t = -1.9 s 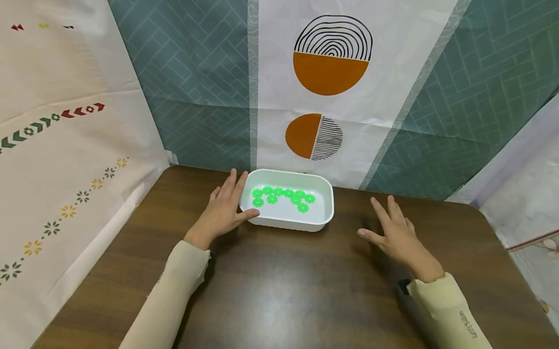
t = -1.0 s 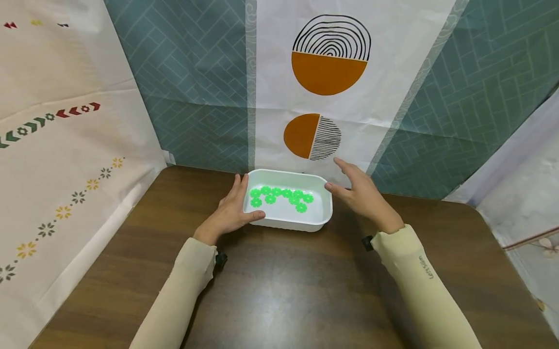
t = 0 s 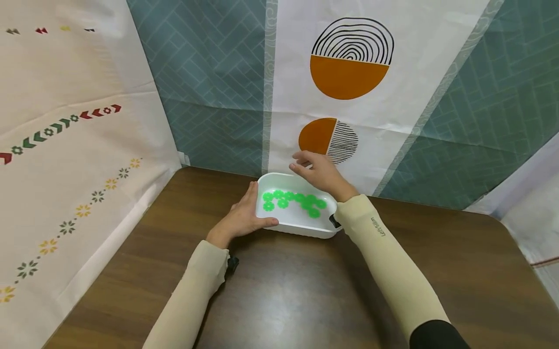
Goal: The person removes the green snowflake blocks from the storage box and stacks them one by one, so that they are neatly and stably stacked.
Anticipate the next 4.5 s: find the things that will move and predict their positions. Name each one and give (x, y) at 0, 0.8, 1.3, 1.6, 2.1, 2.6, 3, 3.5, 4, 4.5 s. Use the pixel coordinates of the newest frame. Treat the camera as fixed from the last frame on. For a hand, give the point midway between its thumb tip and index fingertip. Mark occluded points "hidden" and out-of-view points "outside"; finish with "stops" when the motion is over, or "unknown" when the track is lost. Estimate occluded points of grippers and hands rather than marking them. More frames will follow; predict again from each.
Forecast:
green snowflake block: (268, 197) (268, 197) (268, 197) (268, 197) (266, 196) (269, 198) (269, 195) (284, 170) (303, 162) (323, 167)
right hand: (289, 163) (268, 188) (269, 197) (269, 198) (270, 196) (265, 200) (267, 195) (280, 170) (302, 161) (322, 165)

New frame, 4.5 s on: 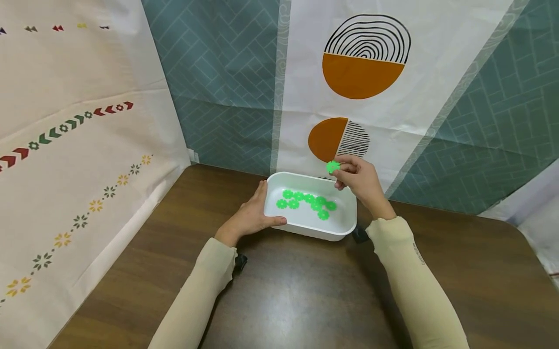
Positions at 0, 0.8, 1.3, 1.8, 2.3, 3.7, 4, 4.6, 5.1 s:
green snowflake block: (333, 168) (369, 183) (378, 199) (384, 211) (389, 217) stops
right hand: (332, 165) (368, 183) (378, 199) (385, 210) (389, 217) (387, 202) (373, 184) (336, 166) (314, 168)

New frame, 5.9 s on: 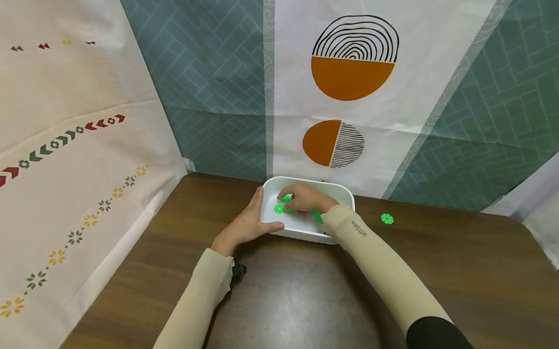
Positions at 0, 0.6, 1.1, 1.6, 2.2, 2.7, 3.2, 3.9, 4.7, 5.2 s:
green snowflake block: (279, 208) (280, 209) (284, 199) (303, 174) (343, 185) (395, 205) (397, 216) (392, 217) stops
right hand: (277, 205) (279, 209) (287, 194) (301, 172) (340, 183) (392, 202) (396, 213) (392, 215) stops

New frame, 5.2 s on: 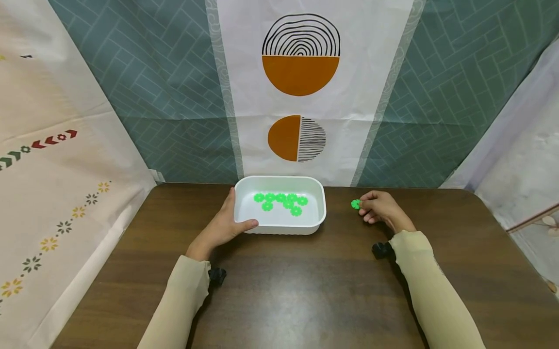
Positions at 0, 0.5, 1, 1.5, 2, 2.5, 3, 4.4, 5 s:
right hand: (358, 203) (358, 202) (358, 201) (358, 200) (337, 185) (303, 169) (273, 171) (257, 204) (256, 206)

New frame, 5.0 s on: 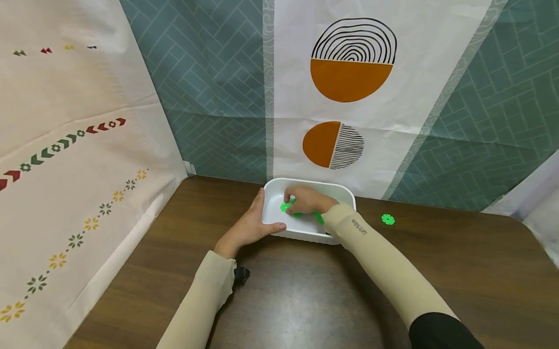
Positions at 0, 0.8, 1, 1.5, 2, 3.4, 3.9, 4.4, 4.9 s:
green snowflake block: (286, 207) (307, 165) (322, 169) (354, 189) (382, 191) (394, 216) stops
right hand: (284, 208) (306, 168) (321, 170) (353, 188) (381, 192) (395, 216) stops

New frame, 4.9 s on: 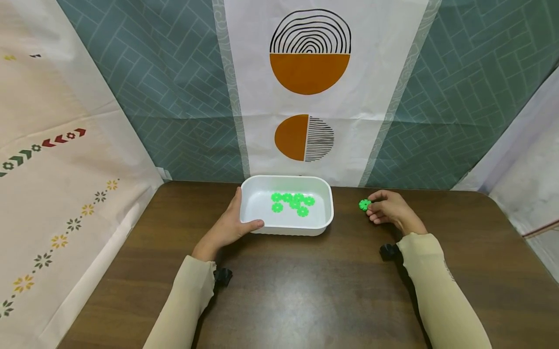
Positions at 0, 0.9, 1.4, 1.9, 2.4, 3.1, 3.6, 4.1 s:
right hand: (366, 204) (366, 204) (366, 204) (365, 203) (367, 202) (369, 195) (326, 180) (289, 170)

